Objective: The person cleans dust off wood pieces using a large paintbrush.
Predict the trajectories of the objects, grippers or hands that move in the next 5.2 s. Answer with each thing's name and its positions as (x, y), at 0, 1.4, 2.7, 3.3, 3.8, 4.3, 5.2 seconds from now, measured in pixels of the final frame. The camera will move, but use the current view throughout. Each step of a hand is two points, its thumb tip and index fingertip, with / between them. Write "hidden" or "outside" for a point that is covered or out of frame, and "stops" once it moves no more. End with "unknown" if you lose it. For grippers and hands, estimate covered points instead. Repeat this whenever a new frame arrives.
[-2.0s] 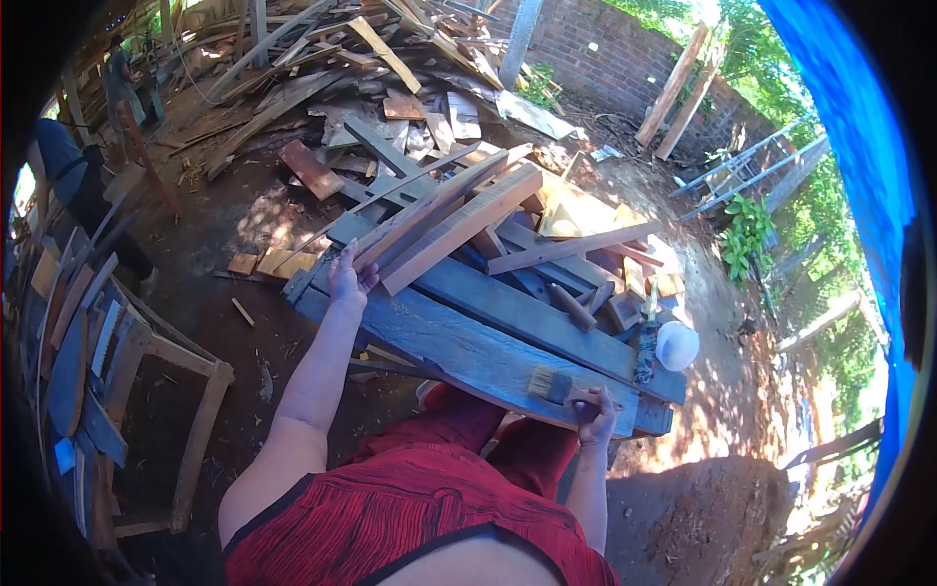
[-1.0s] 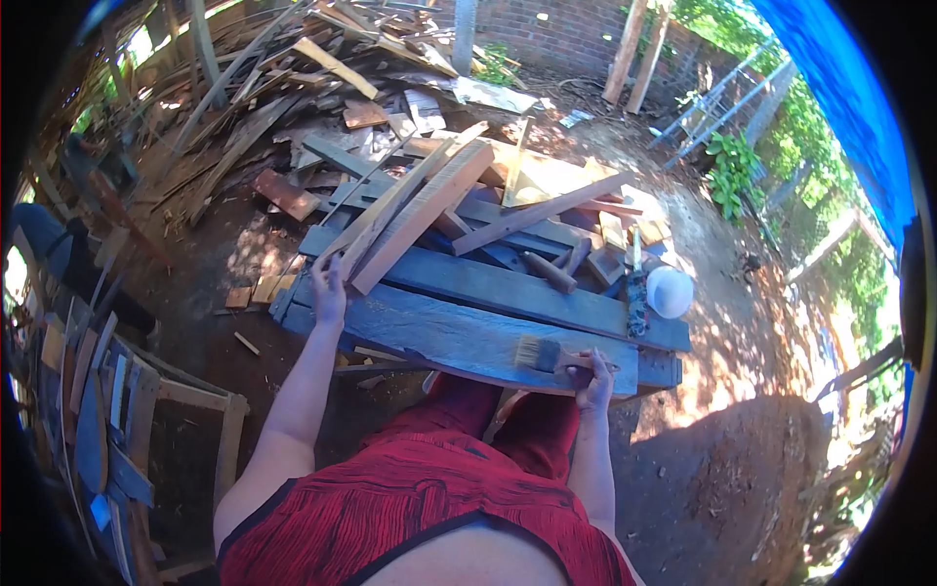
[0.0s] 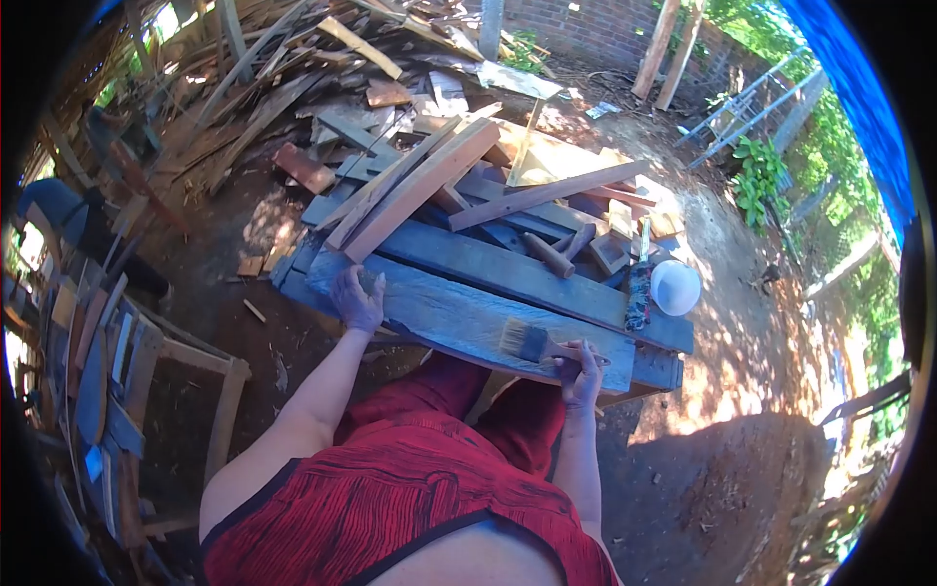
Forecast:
long reddish-brown wooden slat: (549, 192) (549, 192) (534, 196) (489, 202) (482, 179) (469, 179) (439, 192)
left hand: (382, 279)/(361, 268) (384, 281)/(375, 283) (450, 219)/(459, 217) (382, 239)/(393, 219) (373, 186)/(374, 182) (375, 180)/(375, 175) (236, 178)/(268, 178)

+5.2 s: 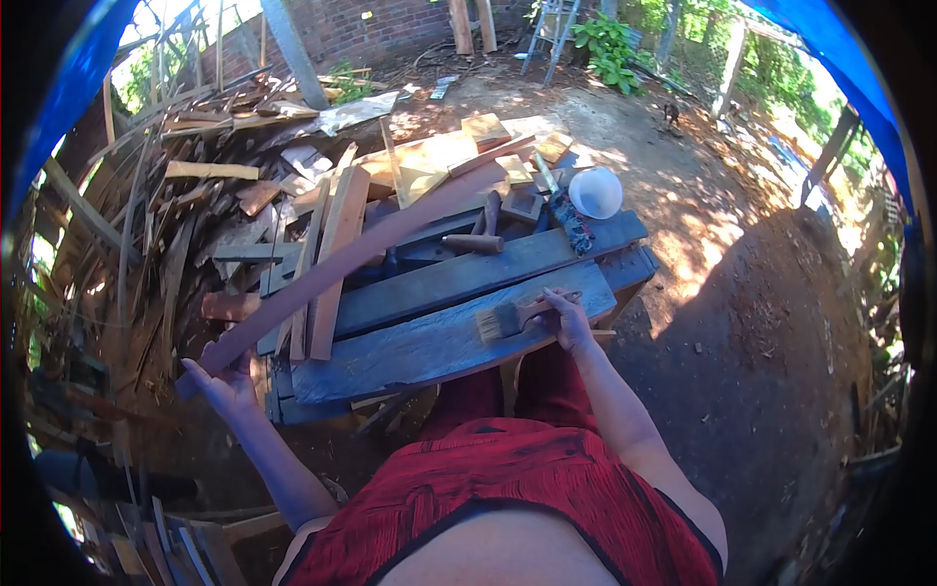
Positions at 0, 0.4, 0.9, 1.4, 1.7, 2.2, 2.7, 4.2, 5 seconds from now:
large wooden-handled paintbrush: (521, 314) (561, 259) (544, 252) (362, 336) (337, 340) (555, 233) (384, 323) (522, 238) (315, 349)
long reddish-brown wooden slat: (348, 258) (366, 337) (367, 325) (327, 351) (331, 350) (349, 343) (328, 354) (329, 353) (316, 365)
left hand: (184, 360)/(209, 341) (200, 383)/(225, 370) (209, 378)/(235, 364) (209, 398)/(241, 375) (213, 397)/(243, 374) (216, 397)/(243, 375) (217, 398)/(245, 379) (219, 395)/(231, 390) (214, 404)/(234, 398)
right hand: (549, 290)/(546, 296) (594, 234)/(590, 242) (543, 237)/(551, 247) (355, 328)/(369, 332) (347, 319)/(351, 322) (555, 214)/(559, 224) (379, 316)/(390, 319) (513, 224)/(523, 233) (318, 323)/(326, 331)

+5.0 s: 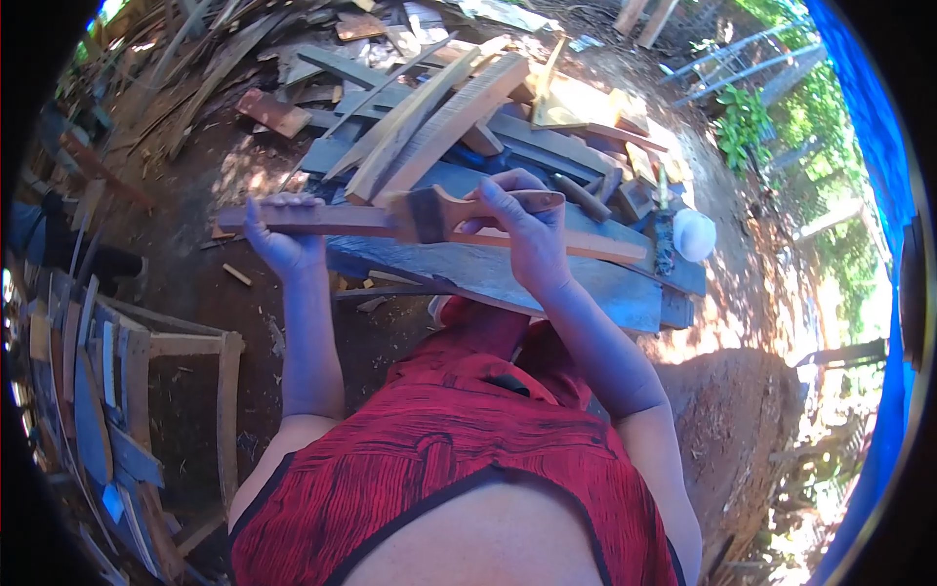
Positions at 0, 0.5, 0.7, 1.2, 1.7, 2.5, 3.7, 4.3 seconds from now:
large wooden-handled paintbrush: (461, 209) (675, 256) (668, 255) (603, 243) (665, 263) (606, 252) (633, 250) (570, 257)
long reddish-brown wooden slat: (439, 226) (469, 231) (469, 230) (470, 232) (479, 231) (465, 217) (468, 209) (471, 210)
left hand: (245, 201)/(276, 206) (247, 203)/(278, 207) (247, 203)/(276, 207) (250, 200)/(278, 205) (251, 199)/(276, 207) (285, 195)/(270, 169) (293, 178)/(262, 179) (297, 161)/(275, 182)
right hand: (492, 186)/(487, 199) (689, 244)/(685, 250) (676, 245)/(674, 252) (634, 236)/(628, 238) (670, 254)/(671, 260) (630, 255)/(623, 254) (651, 253)/(644, 252) (557, 276)/(569, 267)

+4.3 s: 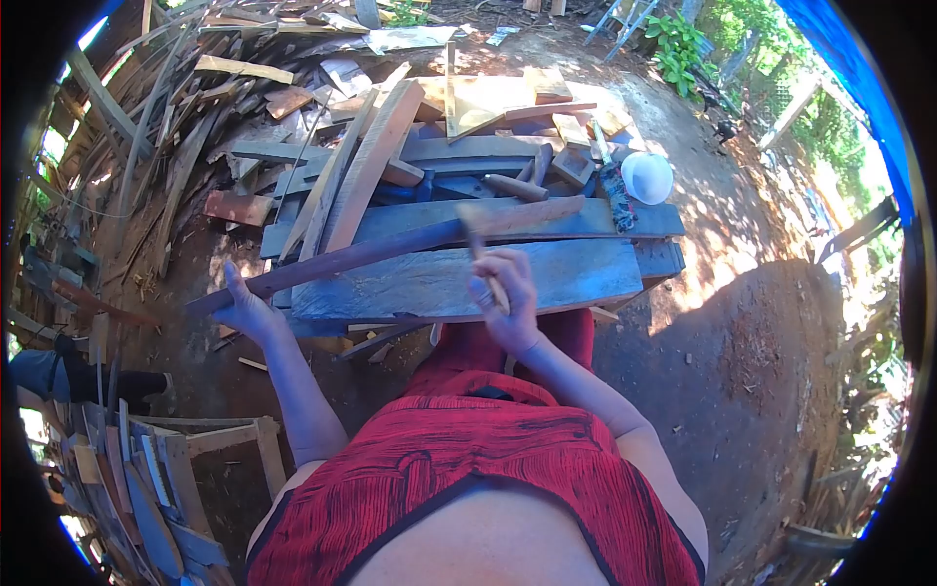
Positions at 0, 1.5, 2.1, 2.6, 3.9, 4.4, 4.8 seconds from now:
large wooden-handled paintbrush: (480, 256) (590, 232) (492, 257) (527, 229) (470, 207) (298, 270) (219, 304)
long reddish-brown wooden slat: (391, 246) (404, 243) (402, 246) (349, 261) (334, 291) (329, 295) (352, 282)
left hand: (229, 262)/(225, 283) (233, 269)/(237, 282) (233, 277)/(227, 282) (190, 313)/(216, 270) (205, 339)/(228, 295) (215, 340)/(234, 318) (209, 337)/(220, 300)
right hand: (476, 279)/(482, 266) (593, 236)/(594, 234) (511, 262)/(505, 256) (532, 217)/(534, 220) (463, 180)/(470, 186) (278, 256)/(292, 257) (216, 279)/(222, 279)

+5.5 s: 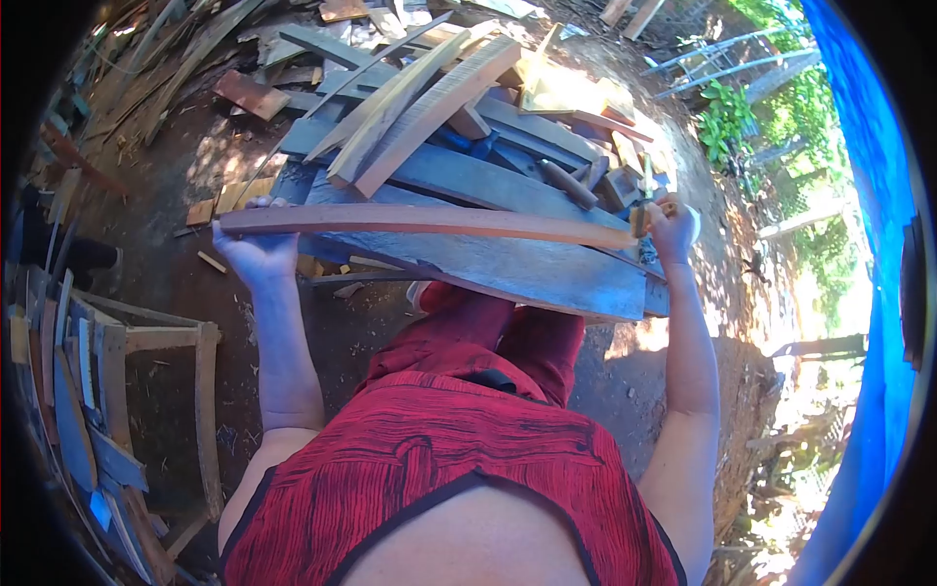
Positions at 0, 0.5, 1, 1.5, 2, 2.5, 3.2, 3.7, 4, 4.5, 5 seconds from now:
large wooden-handled paintbrush: (650, 217) (606, 218) (662, 235) (418, 206) (396, 196) (665, 242) (653, 241) (646, 233) (659, 244) (584, 241) (552, 237)
long reddish-brown wooden slat: (439, 220) (453, 219) (451, 221) (418, 221) (427, 223) (459, 220) (454, 219) (452, 220) (451, 219) (440, 220) (436, 219)
right hand: (652, 207)/(652, 207) (636, 204)/(633, 206) (670, 223)/(671, 227) (421, 190)/(429, 197) (424, 174)/(423, 176) (681, 233)/(680, 235) (676, 234)/(675, 234) (661, 228)/(660, 231) (677, 239)/(675, 238) (592, 236)/(591, 238) (583, 234)/(580, 232)

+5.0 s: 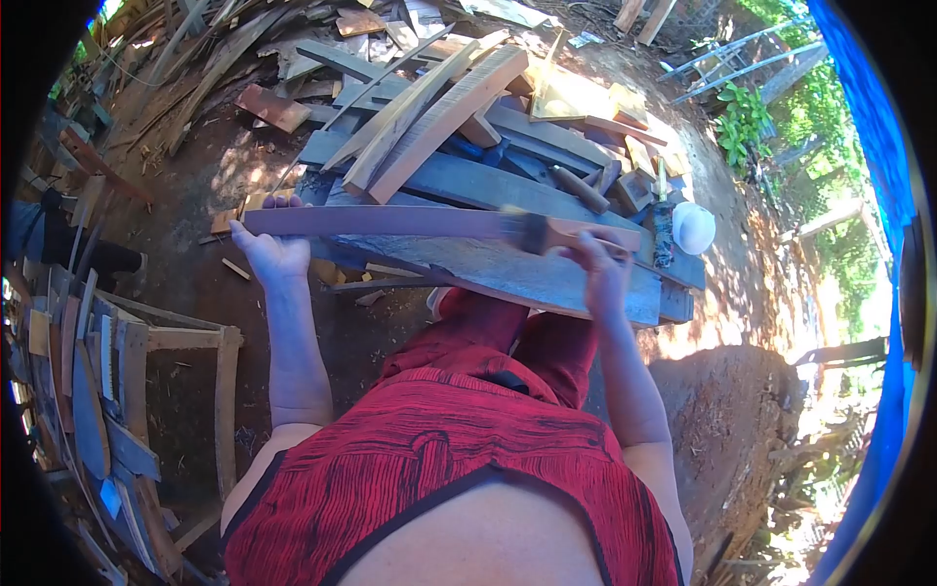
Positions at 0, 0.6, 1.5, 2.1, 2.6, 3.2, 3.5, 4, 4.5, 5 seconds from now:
large wooden-handled paintbrush: (556, 237) (610, 242) (599, 254) (495, 254) (665, 247) (471, 288) (572, 256) (574, 257) (637, 239) (656, 245)
long reddish-brown wooden slat: (445, 223) (456, 209) (451, 207) (466, 211) (484, 212) (462, 216) (458, 216) (479, 216) stops
left hand: (234, 222)/(269, 198) (274, 200)/(263, 177) (264, 194)/(267, 191) (270, 198)/(271, 199) (272, 204)/(273, 205) (275, 208)/(275, 207) (275, 210)/(275, 209) stops
right hand: (586, 234)/(583, 232) (622, 245)/(623, 245) (593, 257)/(601, 255) (499, 276)/(504, 265) (666, 248)/(665, 248) (480, 305)/(485, 294) (581, 268)/(581, 262) (567, 271)/(576, 264) (653, 243)/(650, 242) (656, 243)/(658, 245)

